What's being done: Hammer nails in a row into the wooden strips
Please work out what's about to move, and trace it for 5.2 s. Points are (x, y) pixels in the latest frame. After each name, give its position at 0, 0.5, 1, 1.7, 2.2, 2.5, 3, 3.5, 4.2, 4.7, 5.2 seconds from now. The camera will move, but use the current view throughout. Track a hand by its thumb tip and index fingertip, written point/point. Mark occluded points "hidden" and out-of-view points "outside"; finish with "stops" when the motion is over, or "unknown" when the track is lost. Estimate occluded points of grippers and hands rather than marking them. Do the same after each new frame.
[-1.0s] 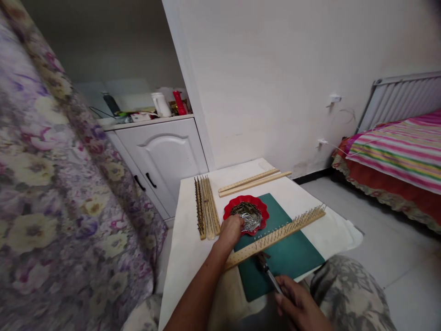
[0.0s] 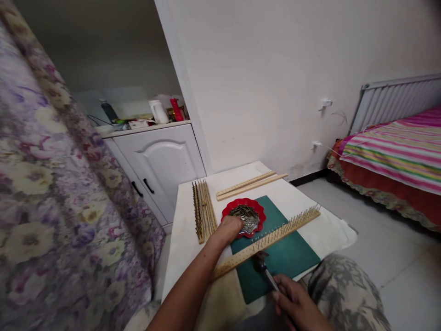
claw hammer: (271, 279) (271, 279) (272, 280) (272, 279) (270, 274) (261, 259) (260, 261) (270, 279) (272, 282) stops
steel nail: hidden (237, 225) (243, 249) (250, 245) (249, 246) (248, 246) (248, 247) (249, 248) hidden hidden hidden
left hand: (239, 229)/(240, 232) (236, 235)/(240, 236) (240, 254)/(244, 255) (249, 248)/(251, 250) (249, 247)/(251, 251) (248, 248)/(250, 250) (246, 250)/(251, 249) (247, 251)/(250, 251) (235, 231)/(239, 231) (239, 230)/(239, 231) (243, 231)/(246, 232)
right hand: (271, 289)/(273, 296) (270, 292)/(272, 296) (270, 292)/(272, 297) (271, 292)/(273, 297) (269, 284)/(267, 287) (260, 267)/(257, 264) (260, 269)/(256, 267) (269, 289)/(266, 290) (273, 294)/(272, 303) stops

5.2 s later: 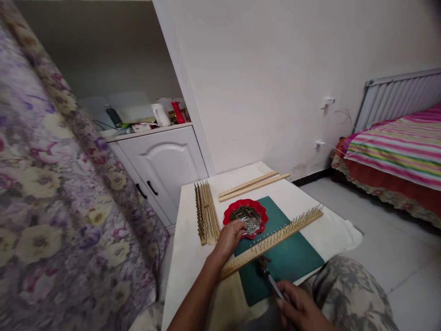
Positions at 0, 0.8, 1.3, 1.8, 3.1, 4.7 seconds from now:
steel nail: (244, 226) (245, 251) (251, 251) (251, 252) hidden hidden
left hand: (245, 232)/(248, 233) (248, 248)/(246, 250) (250, 253)/(252, 255) (251, 255)/(255, 256) (245, 264)/(246, 257) (242, 223)/(240, 228)
right hand: (274, 297)/(275, 303) (275, 301)/(277, 306) (276, 301)/(278, 306) (272, 290)/(271, 290) (274, 300)/(273, 304) (276, 299)/(275, 304)

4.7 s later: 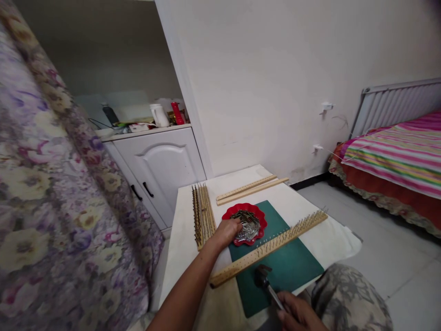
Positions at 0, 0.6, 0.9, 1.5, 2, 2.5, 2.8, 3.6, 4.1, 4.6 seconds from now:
claw hammer: (274, 294) (276, 296) (277, 296) (277, 297) (278, 297) (278, 297) (278, 297) (268, 263) (267, 265) (271, 291)
steel nail: hidden (244, 250) (247, 248) (249, 247) (251, 249) (252, 249) (253, 249) (253, 249) (253, 250) (249, 253)
left hand: (241, 228)/(238, 234) (245, 251)/(245, 251) (249, 250)/(248, 250) (250, 247)/(249, 249) (252, 248)/(254, 250) (254, 248)/(256, 251) (254, 249)/(257, 251) (253, 251)/(257, 253) (253, 252)/(256, 251) (247, 255)/(251, 256)
right hand: (277, 311)/(275, 317) (276, 310)/(279, 319) (277, 310)/(279, 316) (278, 310)/(278, 317) (277, 311)/(276, 317) (277, 311)/(278, 317) (277, 311)/(276, 316) (265, 270)/(261, 266) (264, 271)/(261, 269) (272, 308)/(278, 320)

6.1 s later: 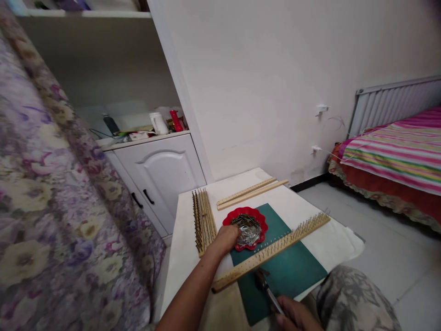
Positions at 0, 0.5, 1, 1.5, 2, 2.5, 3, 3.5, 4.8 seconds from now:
claw hammer: hidden hidden hidden (277, 302) (293, 294) (291, 293) (288, 296) (290, 296) (281, 291)
steel nail: hidden hidden (244, 236) (250, 257) (279, 303) (282, 309) (254, 258) (255, 257) (256, 261)
left hand: (239, 238)/(236, 240) (246, 232)/(240, 235) (245, 241)/(248, 239) (251, 256)/(249, 254) (269, 293)/(266, 296) (281, 313)/(285, 323) (254, 260)/(256, 262) (255, 259)/(259, 262) (255, 263)/(259, 264)

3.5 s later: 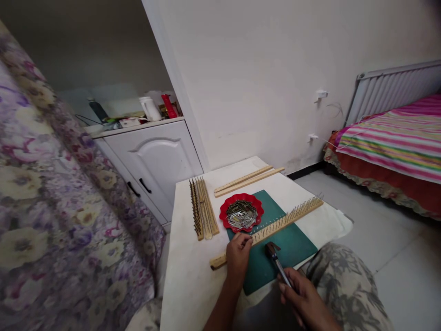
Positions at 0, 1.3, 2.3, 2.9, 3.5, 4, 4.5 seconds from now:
claw hammer: (282, 270) (273, 266) hidden hidden (280, 266) (280, 266) (282, 263)
left hand: (250, 240)/(253, 243) (250, 243)/(254, 244) (234, 214)/(238, 215) (233, 219)/(236, 220) (245, 270)/(249, 274) (261, 279)/(262, 289) (265, 273)/(261, 271)

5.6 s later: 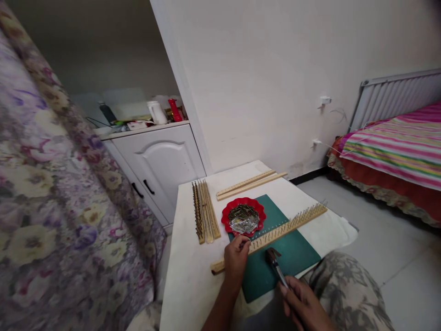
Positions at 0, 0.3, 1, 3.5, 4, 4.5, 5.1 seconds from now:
claw hammer: (281, 275) (276, 267) (260, 253) hidden hidden (266, 280) (276, 274)
steel nail: hidden hidden hidden hidden hidden (238, 227) (262, 286)
left hand: (249, 242)/(251, 244) (249, 242)/(251, 244) (247, 244)/(250, 245) (236, 227)/(238, 229) (236, 226)/(237, 228) (236, 229)/(239, 233) (261, 286)/(260, 291)
right hand: (278, 282)/(283, 299) (275, 273)/(278, 290) (257, 258)/(261, 267) unknown

